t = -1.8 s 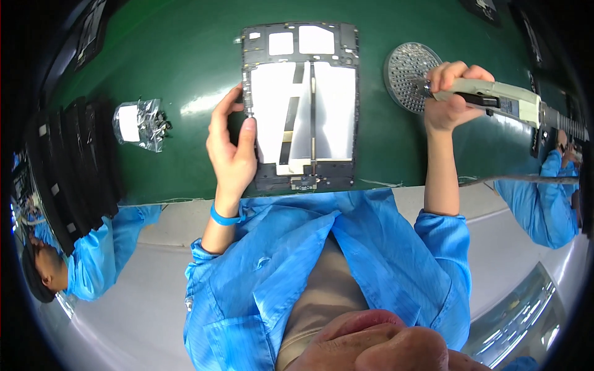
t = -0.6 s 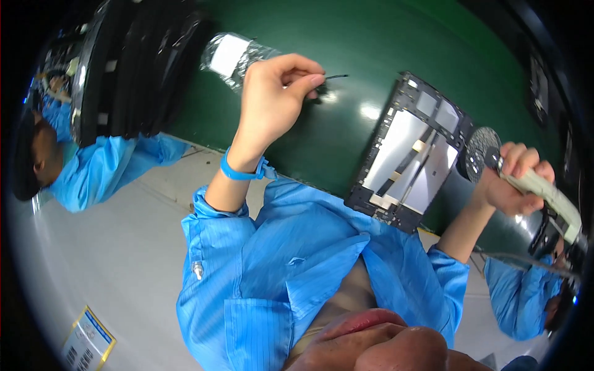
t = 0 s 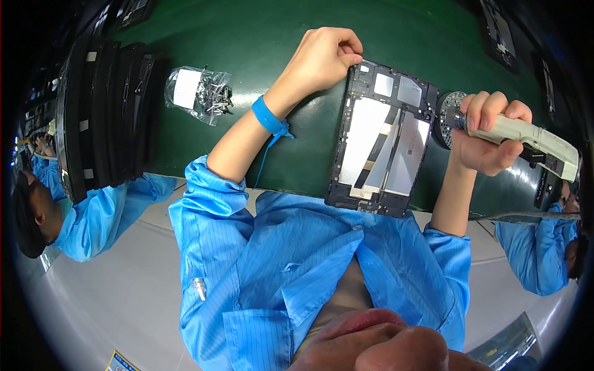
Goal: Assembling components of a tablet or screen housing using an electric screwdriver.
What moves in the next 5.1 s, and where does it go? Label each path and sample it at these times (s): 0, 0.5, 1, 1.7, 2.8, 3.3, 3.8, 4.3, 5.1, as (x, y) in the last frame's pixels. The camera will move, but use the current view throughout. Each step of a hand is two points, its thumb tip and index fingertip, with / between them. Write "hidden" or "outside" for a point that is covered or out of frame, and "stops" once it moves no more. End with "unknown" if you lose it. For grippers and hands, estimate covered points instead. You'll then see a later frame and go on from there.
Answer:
white electric screwdriver: (524, 137) (467, 66) (419, 50) (413, 47) (521, 53) (560, 101) (567, 115) (579, 168) (562, 162)
black and silver tablet housing: (383, 141) (383, 141) (383, 141) (383, 141) (375, 142) (56, 157) (56, 139) (39, 136) hidden
black and silver tablet housing: hidden hidden hidden hidden outside outside outside outside (428, 21)
small black flex cable part: (365, 62) (353, 72) (351, 74) hidden hidden hidden hidden hidden hidden
left hand: (354, 54)/(355, 52) (343, 68)/(344, 69) (344, 70)/(345, 72) (344, 68)/(344, 69) (354, 199)/(327, 157) (40, 225)/(34, 196) (42, 191)/(44, 178) (350, 63)/(326, 36) outside
right hand: (517, 158)/(511, 108) (429, 93)/(437, 42) (365, 65)/(391, 38) (333, 55)/(372, 37) (551, 71)/(518, 43) (576, 171)/(568, 97) (583, 173)/(569, 108) unknown

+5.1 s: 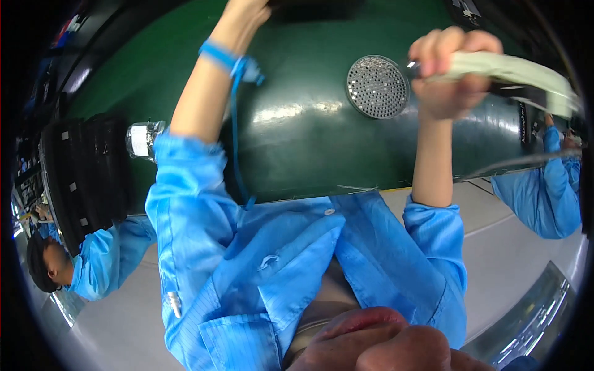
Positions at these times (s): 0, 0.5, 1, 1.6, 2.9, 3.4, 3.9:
white electric screwdriver: (501, 74) (445, 84) (437, 79) (432, 85) (428, 80) (431, 78) (426, 84)
black and silver tablet housing: (314, 6) (269, 114) (276, 116) hidden (278, 117) stops
left hand: outside (261, 169)/(235, 141) (262, 168)/(232, 136) unknown
right hand: (468, 73)/(470, 46) (396, 99)/(420, 69) (393, 93)/(415, 66) (390, 120)/(405, 75) (403, 119)/(405, 73) (413, 107)/(411, 66) (381, 113)/(397, 75)

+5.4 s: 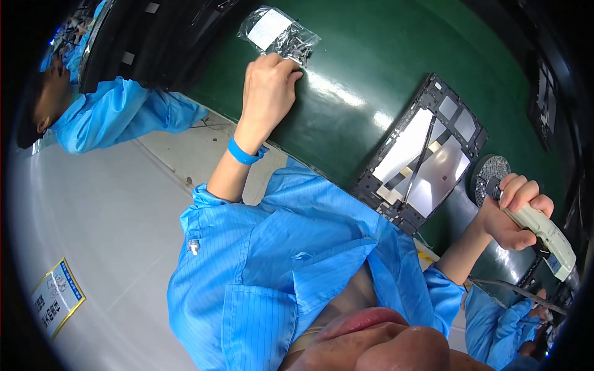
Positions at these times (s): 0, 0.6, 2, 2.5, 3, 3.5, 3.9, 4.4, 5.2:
white electric screwdriver: (536, 223) (540, 223) (542, 229) (542, 229) (540, 219) (514, 127) (503, 117) (501, 115) (503, 123)
clear plastic bag with white label: (278, 35) (289, 60) (276, 35) stops
small black flex cable part: hidden hidden (415, 63) (435, 75) (438, 80) (430, 101) (431, 103) hidden hidden
bunch of small flex cable parts: (297, 45) (313, 61) (337, 53) stops
left hand: (298, 72)/(297, 67) (275, 50)/(268, 44) (408, 52)/(410, 49) (429, 66)/(428, 63) (432, 73)/(430, 69) (425, 94)/(426, 95) stops
right hand: (526, 259)/(535, 201) (531, 250)/(538, 200) (520, 261)/(537, 201) (524, 250)/(536, 201) (524, 238)/(535, 190) (474, 126)/(488, 98) (473, 112)/(482, 94) (452, 98)/(479, 93) (438, 82)/(467, 89)

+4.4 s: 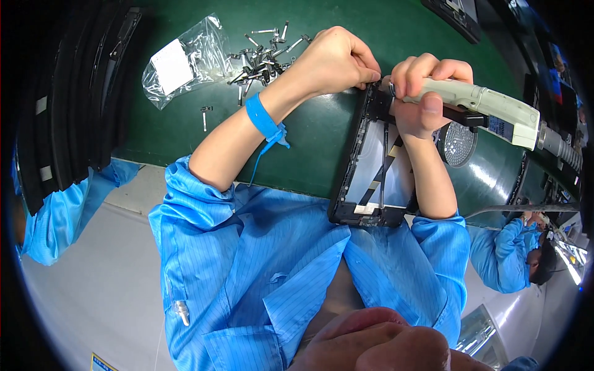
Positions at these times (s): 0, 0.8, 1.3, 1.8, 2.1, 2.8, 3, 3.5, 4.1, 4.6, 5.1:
white electric screwdriver: (475, 102) (475, 104) (543, 129) (569, 207) (565, 244) (573, 225) (564, 221) (521, 186) (512, 164) stops
black and silver tablet housing: (377, 156) (377, 156) (377, 156) (491, 132) (522, 49) hidden hidden hidden hidden hidden hidden
black and silver tablet housing: (453, 15) (453, 15) (453, 15) (453, 15) (453, 15) outside outside (407, 107) (392, 128) (395, 131) (398, 132)
left hand: (375, 76)/(373, 74) (373, 74)/(375, 74) (349, 180)/(324, 169) (416, 125)/(409, 68) (476, 17)/outside outside outside (374, 129)/(352, 63) (351, 143)/(341, 96) (349, 141)/(342, 103) (347, 143)/(342, 104)
right hand: (417, 93)/(444, 73) (394, 67)/(427, 68) (541, 126)/(531, 91) (567, 235)/(579, 204) (556, 277)/(575, 243) (575, 248)/(580, 221) (561, 246)/(574, 220) (498, 194)/(514, 161) (492, 161)/(499, 140) (491, 158)/(496, 138) (475, 171)/(489, 140)

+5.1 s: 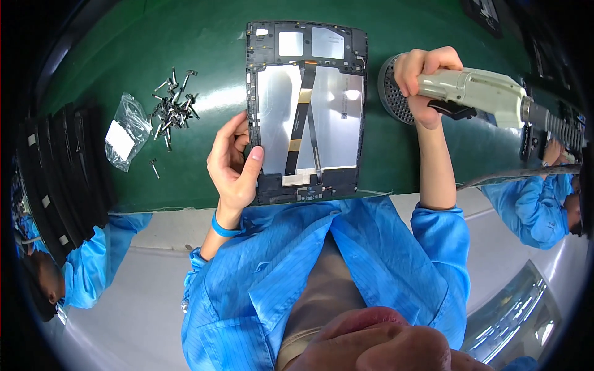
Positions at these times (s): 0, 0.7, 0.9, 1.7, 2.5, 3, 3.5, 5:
white electric screwdriver: (469, 91) (476, 84) (481, 88) (518, 82) (532, 76) (528, 74) (351, 20) (316, 27)
black and silver tablet housing: (306, 113) (307, 114) (303, 114) (310, 135) stops
small black flex cable part: hidden hidden hidden (182, 85) (263, 40) (279, 37) (282, 63) hidden
left hand: (259, 146)/(242, 112) (266, 142)/(248, 110) (265, 143)/(248, 113) (179, 100)/(175, 95) (250, 36)/(252, 30) (266, 39)/(267, 34) (270, 66)/(271, 63) (267, 65)/(271, 61)
right hand: (417, 120)/(432, 71) (445, 103)/(446, 60) (463, 107)/(455, 60) (559, 168)/(519, 47) (573, 142)/(540, 54) (562, 149)/(518, 42) (298, 83)/(305, 11) (233, 60)/(267, 31)

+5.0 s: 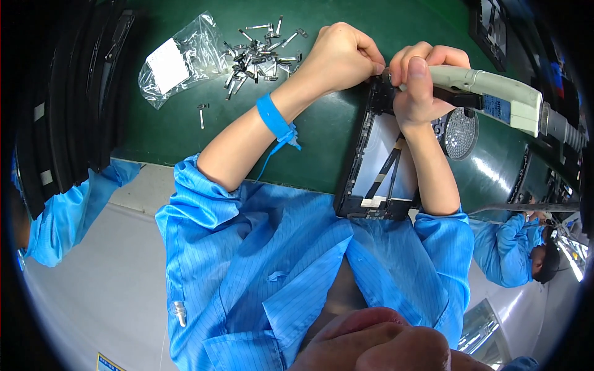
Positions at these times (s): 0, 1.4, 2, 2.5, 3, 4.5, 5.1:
white electric screwdriver: (480, 91) (563, 219) (564, 216) (564, 215) (564, 221) (512, 151) (512, 149)
black and silver tablet housing: (381, 150) outside outside outside outside hidden hidden
black and silver tablet housing: (490, 32) (490, 32) (463, 2) (471, 9) (470, 16) (374, 124) (374, 124)
left hand: (376, 66)/(379, 64) outside outside (471, 10)/outside outside (310, 188)/(295, 172) (266, 258)/(263, 247)
right hand: (398, 58)/(433, 57) (562, 234)/(570, 209) (562, 232)/(572, 207) (565, 230)/(571, 207) (563, 236)/(571, 213) (498, 143)/(496, 131) (490, 130)/(496, 131)

